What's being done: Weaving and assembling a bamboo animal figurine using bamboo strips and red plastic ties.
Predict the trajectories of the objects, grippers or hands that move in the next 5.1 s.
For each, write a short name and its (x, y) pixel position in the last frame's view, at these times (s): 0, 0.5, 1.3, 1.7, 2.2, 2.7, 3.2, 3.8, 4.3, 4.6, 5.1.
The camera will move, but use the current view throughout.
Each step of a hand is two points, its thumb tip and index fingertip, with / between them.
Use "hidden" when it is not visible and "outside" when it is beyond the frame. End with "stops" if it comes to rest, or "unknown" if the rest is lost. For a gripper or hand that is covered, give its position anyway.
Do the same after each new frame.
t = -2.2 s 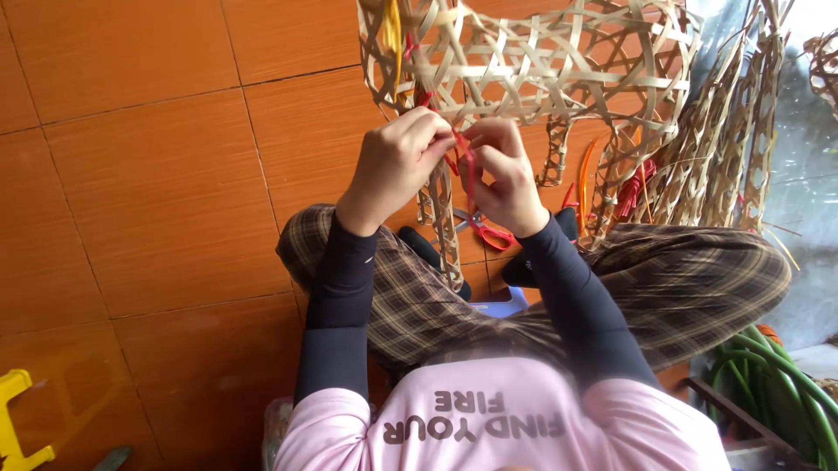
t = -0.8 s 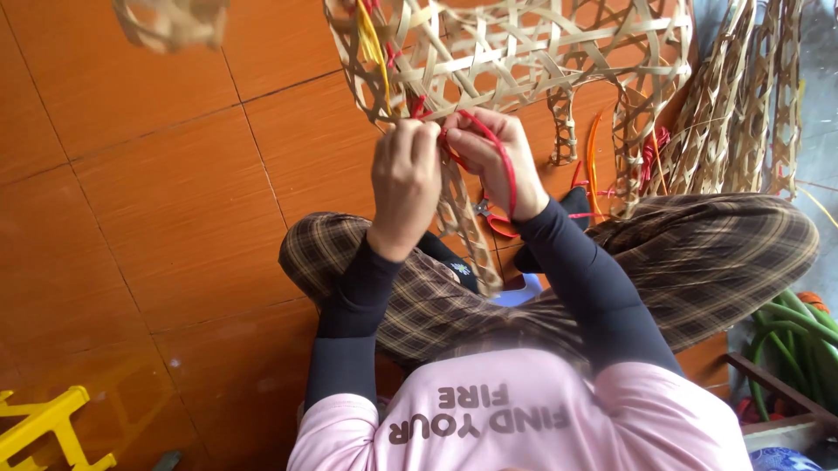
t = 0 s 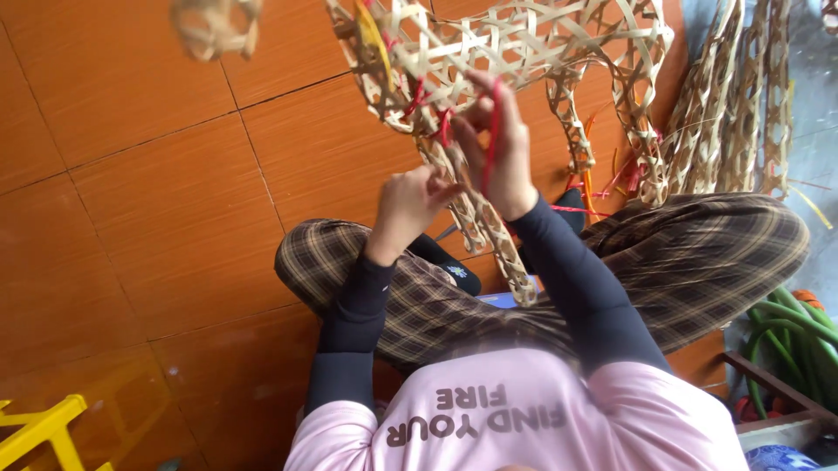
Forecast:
woven bamboo animal with red and yellow ties: (495, 50) (374, 34) (360, 84) (360, 84) (424, 24) (411, 19) (375, 41) (399, 34) (422, 35) (381, 65) (338, 87)
red plastic tie: (495, 131) (436, 158) (436, 158) (436, 158) (428, 253) (429, 245) (477, 243) (454, 219) (475, 241) (540, 187) (512, 179)
red-handled scissors: (477, 220) (477, 220) (463, 205) (491, 189) (460, 173) (395, 143) (421, 151) (388, 125) (459, 189) (458, 209) (458, 209)
left hand: (458, 179)/(439, 179) (409, 123)/(402, 108) (368, 107)/(355, 102) (392, 91)/(405, 99) (333, 111)/(345, 119) (329, 131)/(339, 126) (276, 87)/(239, 71) (280, 105)/(284, 104) (364, 170)/(353, 158) (359, 117)/(324, 90) (348, 111)/(342, 101)
right hand: (455, 118)/(473, 71) (432, 187)/(418, 176) (477, 213)/(465, 187) (488, 204)/(494, 191) (456, 198)/(449, 181) (398, 171)/(403, 162) (422, 196)/(416, 160) (386, 185)/(378, 128) (455, 210)/(463, 194) (483, 200)/(488, 194) (517, 52)/(525, 50)

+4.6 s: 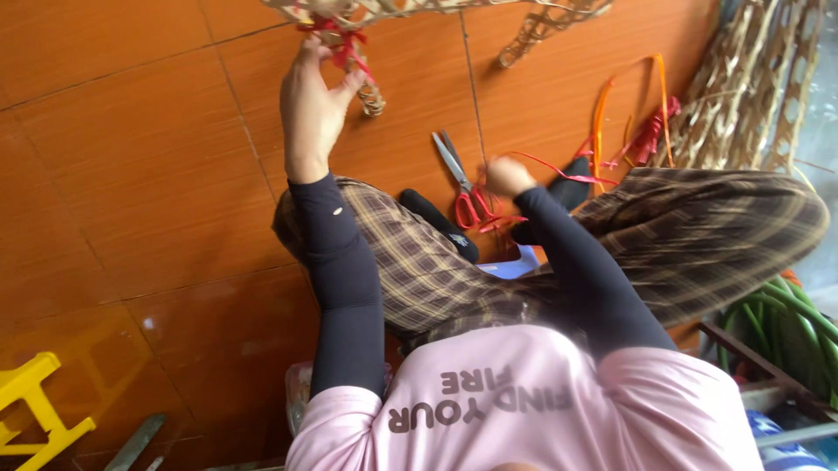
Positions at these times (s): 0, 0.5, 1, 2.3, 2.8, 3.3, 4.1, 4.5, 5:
woven bamboo animal with red and yellow ties: (393, 8) (338, 32) (367, 62) hidden hidden outside stops
red plastic tie: (537, 162) (452, 143) stops
left hand: (361, 69)/(323, 33) (349, 61)/(343, 48) (368, 72)/(347, 42) unknown
right hand: (478, 172)/(483, 167) (535, 11)/(544, 9) (547, 60)/(563, 47) (479, 142)/(480, 137) (476, 139)/(477, 136) (480, 153)/(481, 149) (479, 145)/(481, 142) (499, 45)/(506, 40) (693, 92)/(689, 93)

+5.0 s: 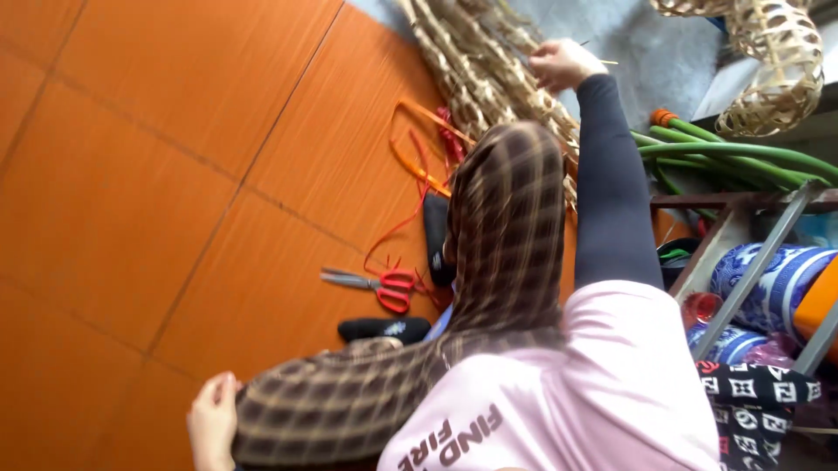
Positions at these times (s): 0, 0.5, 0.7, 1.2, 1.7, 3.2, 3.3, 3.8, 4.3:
plain woven bamboo animal frame: (766, 46) (766, 46) (800, 77) outside (123, 157) (86, 135) (83, 151) (129, 158) (157, 150)
left hand: (230, 376)/(229, 373) (217, 360)/(207, 362) (230, 335)/(219, 325) (265, 237)/(256, 215) (273, 164)/(162, 160) (96, 286)/outside (150, 256)/outside (242, 221)/(7, 210) (177, 224)/(32, 179)
right hand: (526, 61)/(527, 62) (742, 92)/(823, 89) (763, 146)/(827, 132) (670, 43)/(700, 7) (222, 164)/(238, 119) (156, 173)/(114, 126) (147, 157)/(100, 78) (75, 155)/outside unknown

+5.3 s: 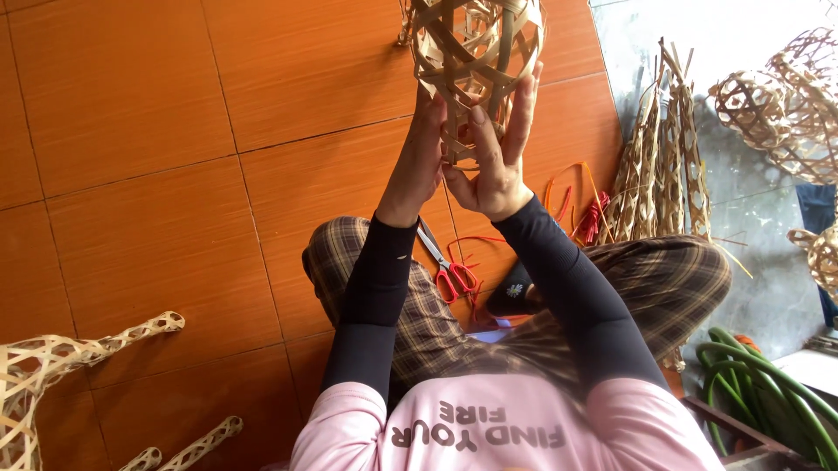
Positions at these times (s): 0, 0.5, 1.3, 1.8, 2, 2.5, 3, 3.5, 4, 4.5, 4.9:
plain woven bamboo animal frame: (474, 59) (469, 73) (478, 79) (481, 66) (459, 55) (432, 84) (435, 100) (431, 102) (434, 116) (383, 119) (389, 111)
left hand: (436, 98)/(453, 68) (427, 89)/(454, 64) (436, 103)/(453, 72) (456, 118)/(455, 79) (435, 117)/(436, 80) (431, 142)/(382, 80) (443, 152)/(403, 90) (399, 155)/(425, 145) (367, 143)/(400, 131) (407, 182)/(390, 156) (407, 163)/(377, 122)
right hand: (448, 158)/(483, 104) (448, 167)/(504, 113) (472, 170)/(495, 101) (480, 158)/(512, 96) (516, 139)/(512, 88) (466, 164)/(450, 131) (473, 171)/(446, 154) (464, 166)/(431, 146) (438, 171)/(458, 56) (398, 159)/(418, 67) (495, 186)/(497, 183)

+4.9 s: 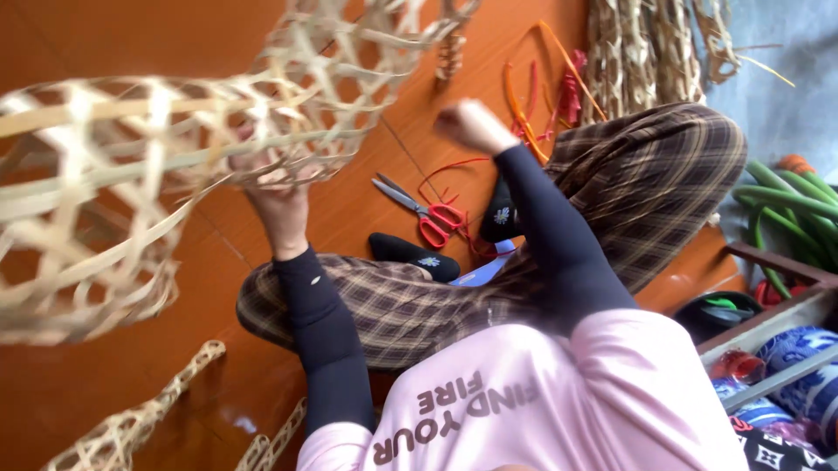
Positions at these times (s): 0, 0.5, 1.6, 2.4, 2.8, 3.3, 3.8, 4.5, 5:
plain woven bamboo animal frame: (262, 118) (240, 119) (191, 151) (161, 178) (284, 135) (228, 111) (234, 120) (235, 128) (230, 135)
narrow woven bamboo leg tube: hidden (623, 41) (337, 174) (321, 169) (450, 168) (441, 155) (446, 176) (433, 161) (359, 149)
left hand: (316, 164)/(257, 138) (276, 165)/(214, 155) (248, 170)/(213, 172) (258, 178)/(190, 193) (336, 270)/(274, 276) (302, 151)/(273, 141) (304, 150)/(297, 153) (293, 154)/(288, 158) (296, 153)/(272, 153)
right hand: (436, 125)/(439, 118) (618, 67)/(630, 59) (341, 198)/(323, 157) (311, 173)/(308, 167) (336, 164)/(323, 136) (318, 156)/(328, 144) (317, 141)/(318, 125) (319, 155)/(329, 138) (315, 142)/(323, 127)

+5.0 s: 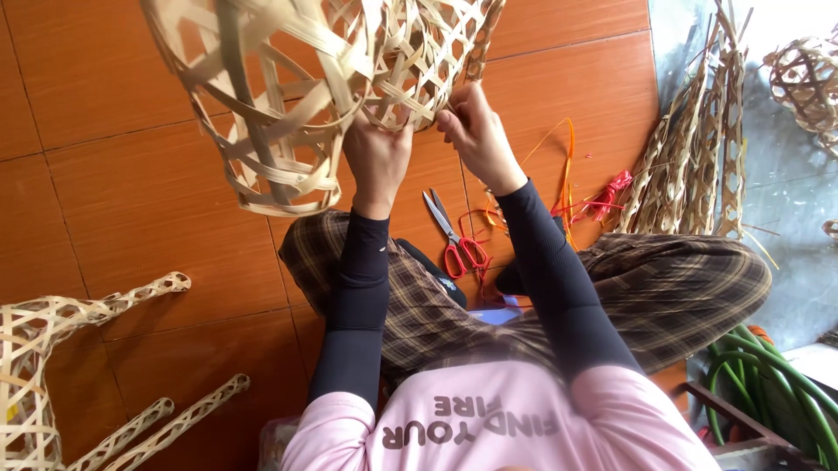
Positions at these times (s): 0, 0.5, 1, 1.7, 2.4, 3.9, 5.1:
plain woven bamboo animal frame: (367, 63) (362, 55) (370, 65) (363, 75) (317, 113) (317, 105) (470, 107)
narrow woven bamboo leg tube: (471, 137) (466, 132) (529, 175) (483, 202) (471, 167) (467, 141) (482, 236)
left hand: (413, 111)/(388, 100) (413, 103)/(369, 85) (405, 107)/(366, 79) (431, 97)/(379, 78) (418, 110)/(420, 87) (414, 107)/(420, 87) (436, 132)/(435, 144)
right hand: (439, 110)/(450, 102) (447, 118)/(456, 103) (448, 124)/(455, 113) (454, 118)/(448, 116) (470, 104)/(472, 87) (474, 95)/(455, 82) (452, 163)/(442, 169)

